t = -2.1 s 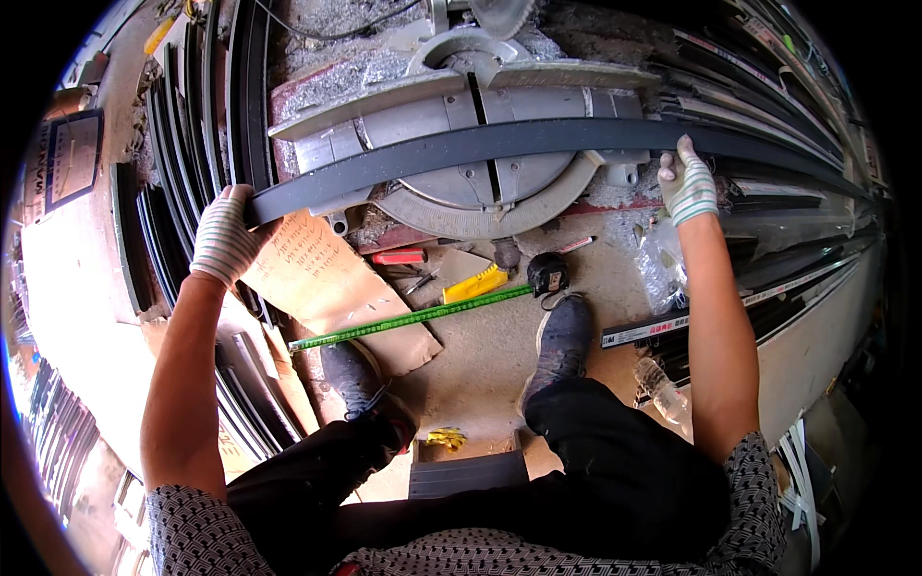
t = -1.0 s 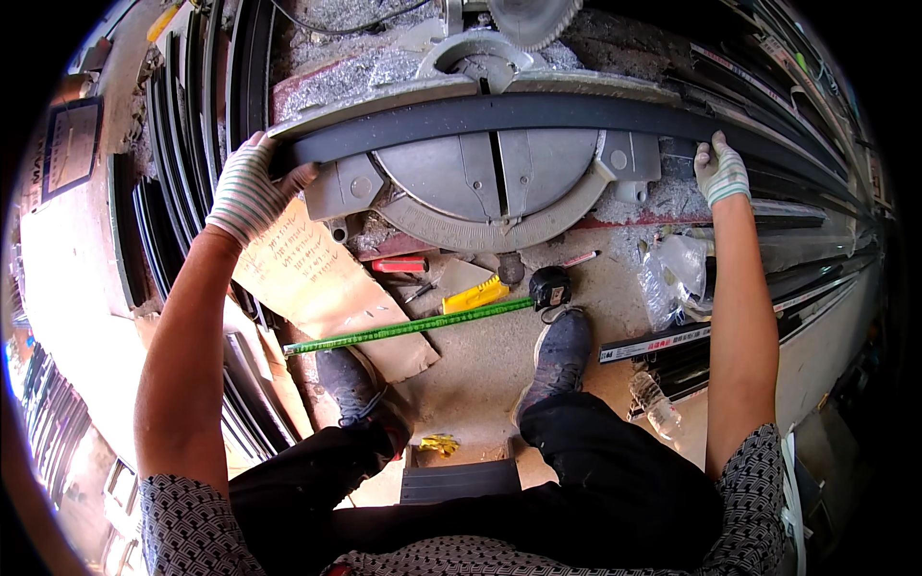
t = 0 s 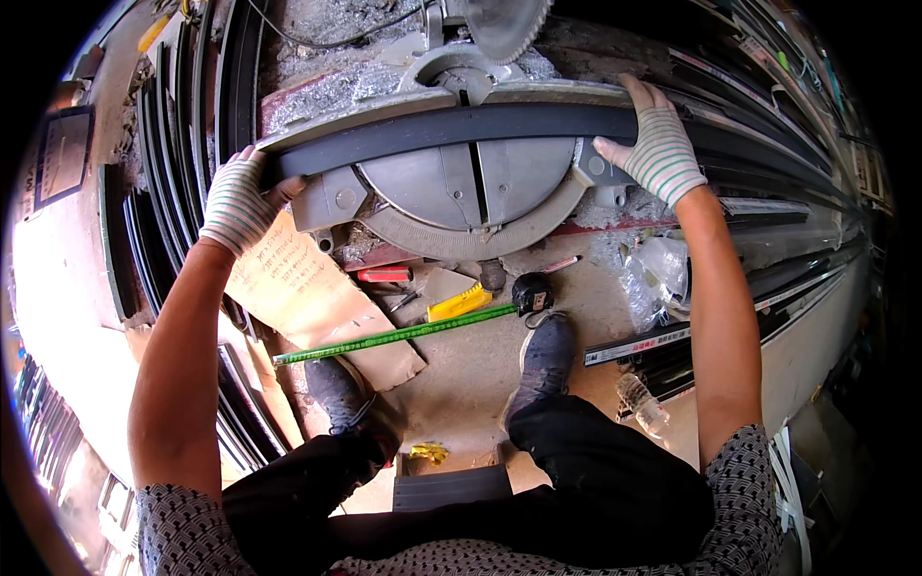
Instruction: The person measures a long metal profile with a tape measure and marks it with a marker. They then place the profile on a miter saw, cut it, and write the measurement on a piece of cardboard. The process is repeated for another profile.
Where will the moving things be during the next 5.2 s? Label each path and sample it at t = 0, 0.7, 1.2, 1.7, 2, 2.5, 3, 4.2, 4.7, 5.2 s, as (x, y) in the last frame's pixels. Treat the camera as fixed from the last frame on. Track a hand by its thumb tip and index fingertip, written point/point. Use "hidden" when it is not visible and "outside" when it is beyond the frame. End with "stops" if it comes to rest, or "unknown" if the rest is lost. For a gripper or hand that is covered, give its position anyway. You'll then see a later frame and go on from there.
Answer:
long dark gray metal profile: (565, 120) (562, 120) (573, 118) (568, 119) (445, 126) stops
miter saw head with teal handle: (509, 20) (509, 20) (499, 33) (475, 69) (428, 149) (228, 350) (207, 351) (274, 313) (280, 310) (271, 306)

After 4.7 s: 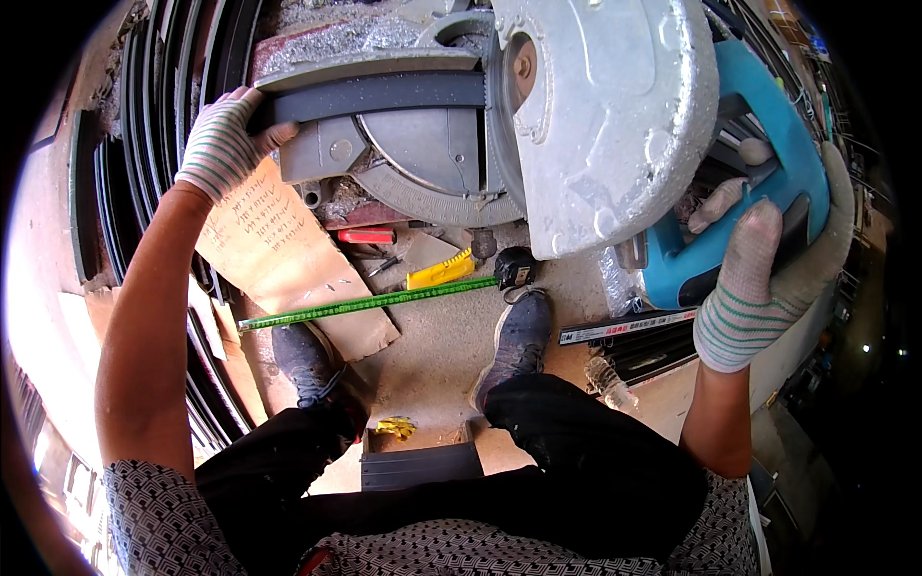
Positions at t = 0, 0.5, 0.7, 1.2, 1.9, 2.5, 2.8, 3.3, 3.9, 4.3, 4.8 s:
long dark gray metal profile: (458, 89) (455, 89) (455, 88) (453, 89) (455, 88) (457, 86) (485, 81) (751, 174) (757, 172) (752, 180) (662, 178)
miter saw head with teal handle: (619, 122) (622, 115) (625, 114) (617, 115) (614, 115) (612, 117) (626, 116) (629, 113) (620, 108) (599, 115) (639, 128)
left hand: (296, 130)/(269, 100) (296, 132)/(271, 99) (296, 131)/(271, 99) (297, 131)/(272, 96) (296, 131)/(270, 98) (291, 131)/(269, 101) (290, 128)/(277, 88) (272, 127)/(261, 93) stops
right hand: (761, 213)/(808, 136) (767, 201)/(811, 129) (766, 202)/(815, 133) (761, 203)/(804, 136) (760, 201)/(808, 139) (754, 207)/(811, 151) (718, 208)/(789, 155) (681, 214)/(762, 164) (668, 219)/(739, 165) (632, 231)/(713, 190) (705, 201)/(768, 147)

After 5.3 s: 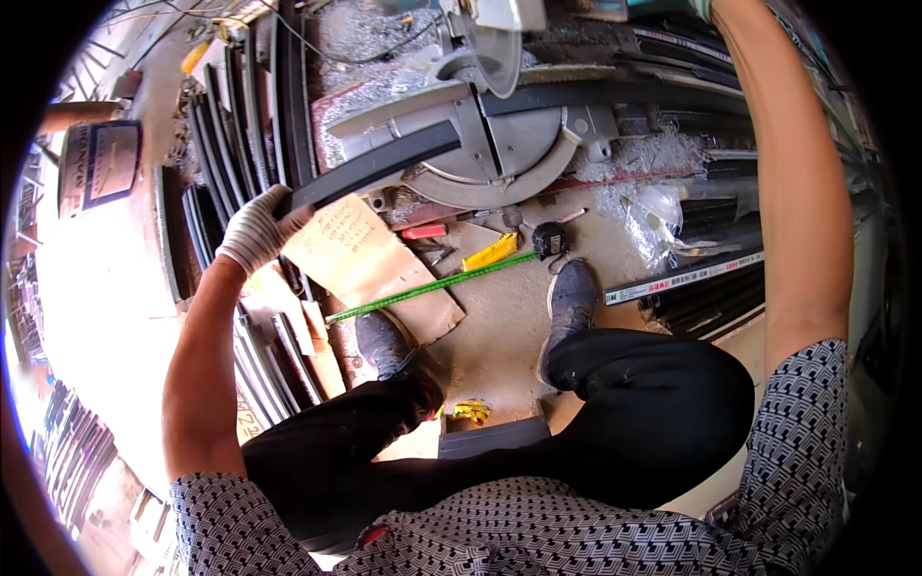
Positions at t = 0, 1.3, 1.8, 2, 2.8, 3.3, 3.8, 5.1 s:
short metal profile with printed film: (377, 163) (376, 321) (258, 289) (275, 314) (265, 230) (176, 263) (220, 213) (137, 265)
miter saw head with teal handle: (504, 22) outside stops
left hand: (315, 215)/(298, 205) (253, 326)/(312, 338) (115, 490)/(118, 338) (145, 541)/(112, 399) outside/(142, 465) (113, 377)/(153, 283) (82, 244)/(120, 226) (97, 231)/(102, 229)

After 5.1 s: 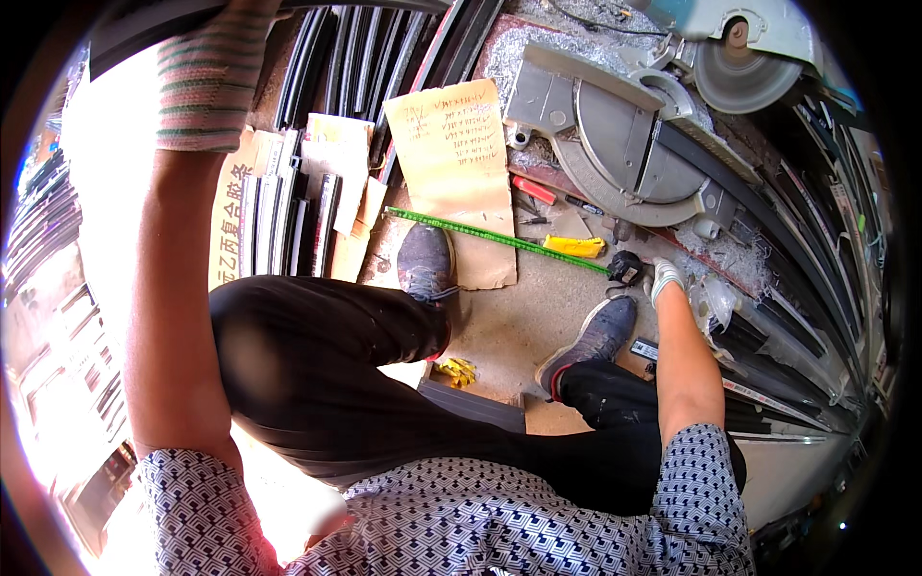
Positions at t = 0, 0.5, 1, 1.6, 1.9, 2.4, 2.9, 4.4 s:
short metal profile with printed film: (295, 3) (315, 23) (363, 25) outside outside (741, 47) (712, 69) (755, 115)
white and red marker: (648, 265) (632, 258) (628, 268) (673, 338) hidden hidden hidden hidden
clear marker cap: hidden (620, 240) (619, 233) (627, 188) (671, 269) (621, 267) hidden (500, 278)
right hand: (654, 251)/(651, 259) (647, 249)/(640, 259) (645, 259)/(638, 266) (705, 242)/(692, 253) (845, 410)/(814, 396) (832, 449)/(818, 399) (763, 568)/(796, 534) unknown

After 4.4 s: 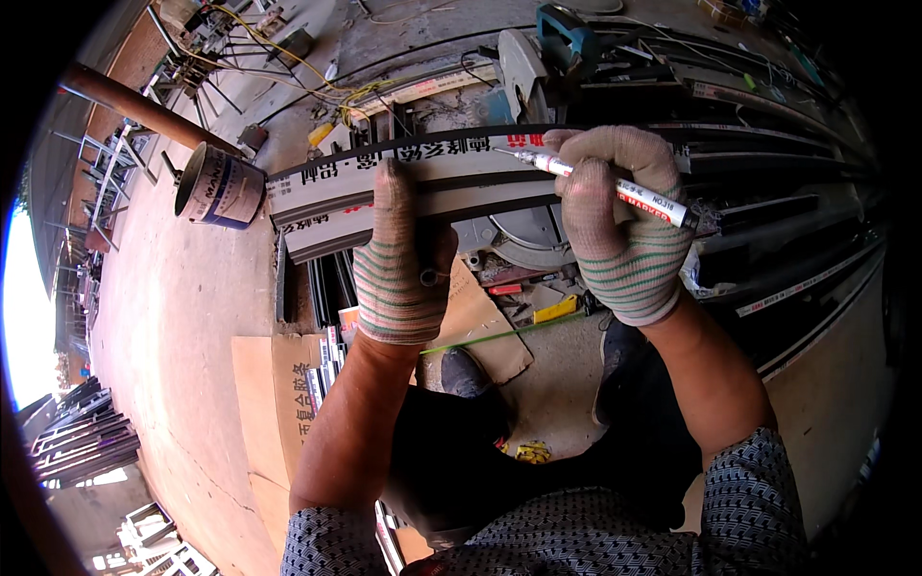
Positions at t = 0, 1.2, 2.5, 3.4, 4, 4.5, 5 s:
short metal profile with printed film: (461, 176) (458, 174) (457, 173) (458, 172) (462, 170) (459, 165) (459, 157)
white and red marker: (605, 183) (617, 180) (609, 180) (621, 170) (609, 204) (611, 187) (611, 185)
clear marker cap: (429, 276) (425, 276) (421, 274) (417, 273) (420, 270) (419, 267) (413, 266)
left hand: (401, 198)/(425, 218) (409, 214)/(407, 209) (412, 223)/(390, 196) (413, 226)/(378, 185) (418, 229)/(375, 177) (420, 229)/(369, 171) (405, 220)/(362, 170)
right hand: (571, 173)/(574, 151) (586, 171)/(585, 148) (582, 166)/(584, 150) (595, 159)/(591, 142) (583, 198)/(580, 174) (593, 176)/(585, 161) (598, 177)/(585, 159)

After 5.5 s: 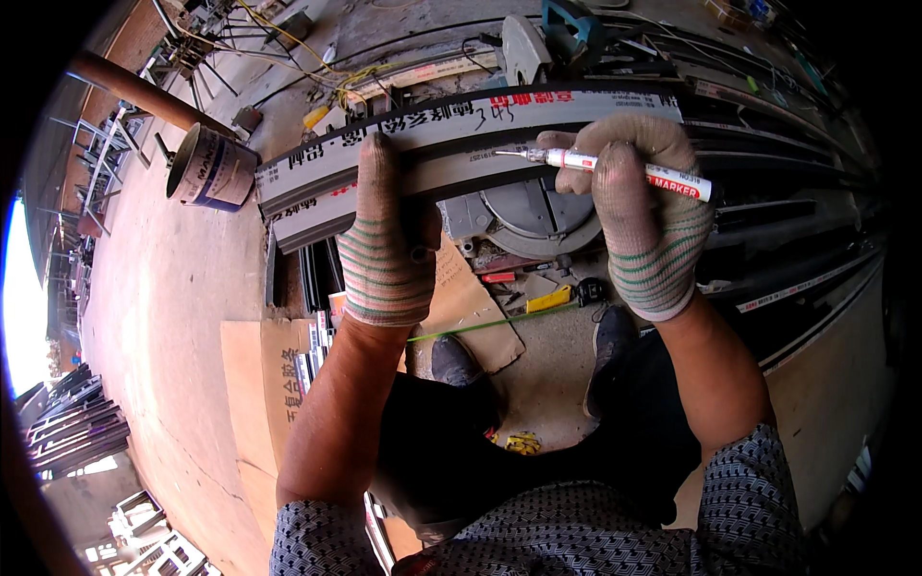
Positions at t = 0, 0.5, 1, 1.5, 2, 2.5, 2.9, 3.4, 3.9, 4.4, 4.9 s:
white and red marker: (615, 168) (596, 187) (571, 196) (571, 197) (575, 196) (577, 182) (577, 181) (581, 179) (582, 172) (583, 177) (593, 163)
clear marker cap: (419, 255) (431, 255) (443, 254) (443, 255) (439, 253) (439, 253) (440, 253) (435, 253) stops
left hand: (413, 204)/(377, 139) (442, 204)/(399, 136) (425, 195)/(410, 129) (421, 197)/(414, 131) (420, 198)/(409, 129) (420, 200)/(400, 128) (424, 198)/(400, 126) (423, 200)/(392, 129) (400, 198)/(387, 137) (427, 197)/(390, 133) (413, 199)/(375, 130)
right hand: (608, 159)/(590, 140) (565, 183)/(562, 154) (530, 194)/(532, 170) (532, 189)/(532, 172) (537, 192)/(536, 173) (545, 177)/(542, 155) (544, 176)/(541, 154) (550, 172)/(547, 152) (556, 167)/(550, 151) (556, 168)/(551, 154) (568, 161)/(564, 144)

